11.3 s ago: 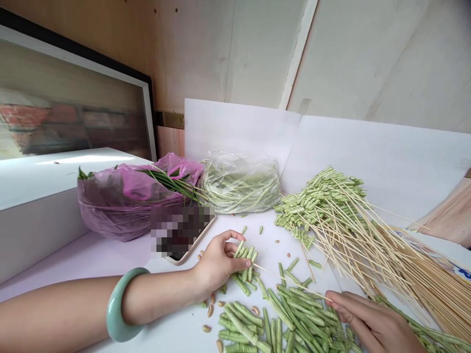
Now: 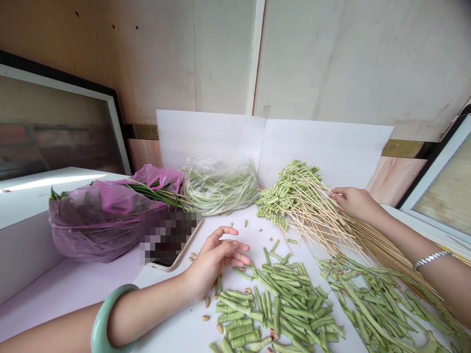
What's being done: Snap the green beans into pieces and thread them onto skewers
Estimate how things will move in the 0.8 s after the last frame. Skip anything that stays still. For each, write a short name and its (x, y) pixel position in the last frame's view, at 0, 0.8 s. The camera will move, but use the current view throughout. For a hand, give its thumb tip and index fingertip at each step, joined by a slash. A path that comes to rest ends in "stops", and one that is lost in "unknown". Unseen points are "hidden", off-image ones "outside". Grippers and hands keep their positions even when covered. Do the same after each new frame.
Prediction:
left hand: (241, 242)/(235, 234) (219, 218)/(252, 234)
right hand: (339, 180)/(330, 191) (315, 195)/(319, 190)

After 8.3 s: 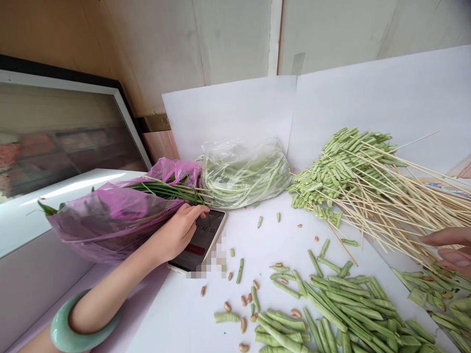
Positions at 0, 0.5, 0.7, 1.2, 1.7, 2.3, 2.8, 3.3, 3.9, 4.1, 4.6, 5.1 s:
bare bamboo skewer: hidden hidden hidden (453, 193) (461, 209) (455, 217) (443, 254) (402, 205) (390, 249) (390, 253) (398, 248) (389, 181)
left hand: (193, 220)/(211, 214) (231, 268)/(247, 269) (253, 308)/(271, 312) outside/(342, 311) outside/(334, 318) outside/(336, 330) (307, 330)/(313, 283) (305, 331)/(305, 277) (309, 336)/(305, 276) (314, 334)/(306, 277) (312, 339)/(302, 276) (313, 344)/(311, 290)

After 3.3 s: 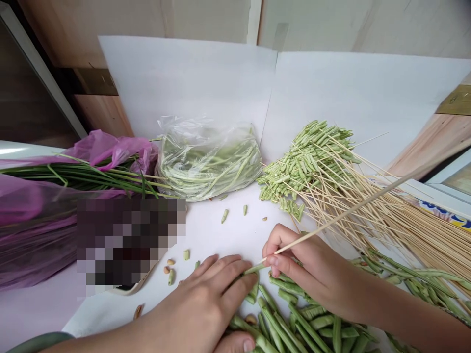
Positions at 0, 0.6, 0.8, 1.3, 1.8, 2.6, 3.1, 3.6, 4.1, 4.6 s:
bare bamboo skewer: (364, 203) (346, 247) (345, 251) (353, 246) (356, 176) (358, 235) (354, 220) (354, 222) (359, 204) (358, 213)
left hand: (257, 346)/(264, 278) outside/(264, 277) outside/(264, 278) outside/(261, 278) outside/(268, 293) outside/(270, 295) outside/(271, 296) outside/(271, 297) outside/(279, 314) outside/(278, 318)
right hand: (273, 252)/(274, 265) (277, 261)/(280, 276) (275, 261)/(276, 275) (272, 263)/(276, 275) (283, 268)/(299, 286) (282, 285)/(301, 303) (281, 279)/(295, 302) (286, 264)/(302, 280) (294, 292)/(314, 314) (288, 295)/(307, 317)

